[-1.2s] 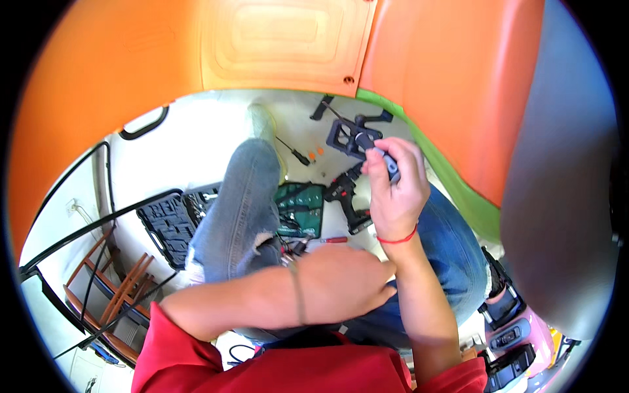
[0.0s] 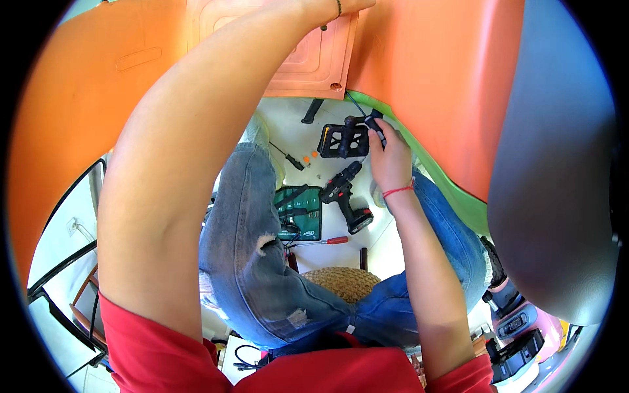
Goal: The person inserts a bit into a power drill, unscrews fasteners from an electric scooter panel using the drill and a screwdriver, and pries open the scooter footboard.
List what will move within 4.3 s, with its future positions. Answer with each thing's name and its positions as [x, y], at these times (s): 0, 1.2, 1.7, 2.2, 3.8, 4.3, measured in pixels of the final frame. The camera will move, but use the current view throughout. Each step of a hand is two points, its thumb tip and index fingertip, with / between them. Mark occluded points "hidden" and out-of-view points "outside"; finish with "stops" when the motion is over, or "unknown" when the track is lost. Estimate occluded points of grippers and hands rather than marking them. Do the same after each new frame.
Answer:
black-handled screwdriver: [369, 119] [373, 188] stops
red-handled screwdriver: [323, 242] [323, 242] [320, 241] [320, 244] [389, 135] [386, 127]
left hand: outside [183, 310]/[181, 300] [201, 318]/[186, 311] [196, 322]/[187, 316] [213, 190]/[210, 184] outside
right hand: [375, 131]/[382, 121] [370, 204]/[378, 198] [340, 242]/[340, 237] [335, 243]/[335, 240] [396, 155]/[394, 158] [401, 157]/[408, 148]

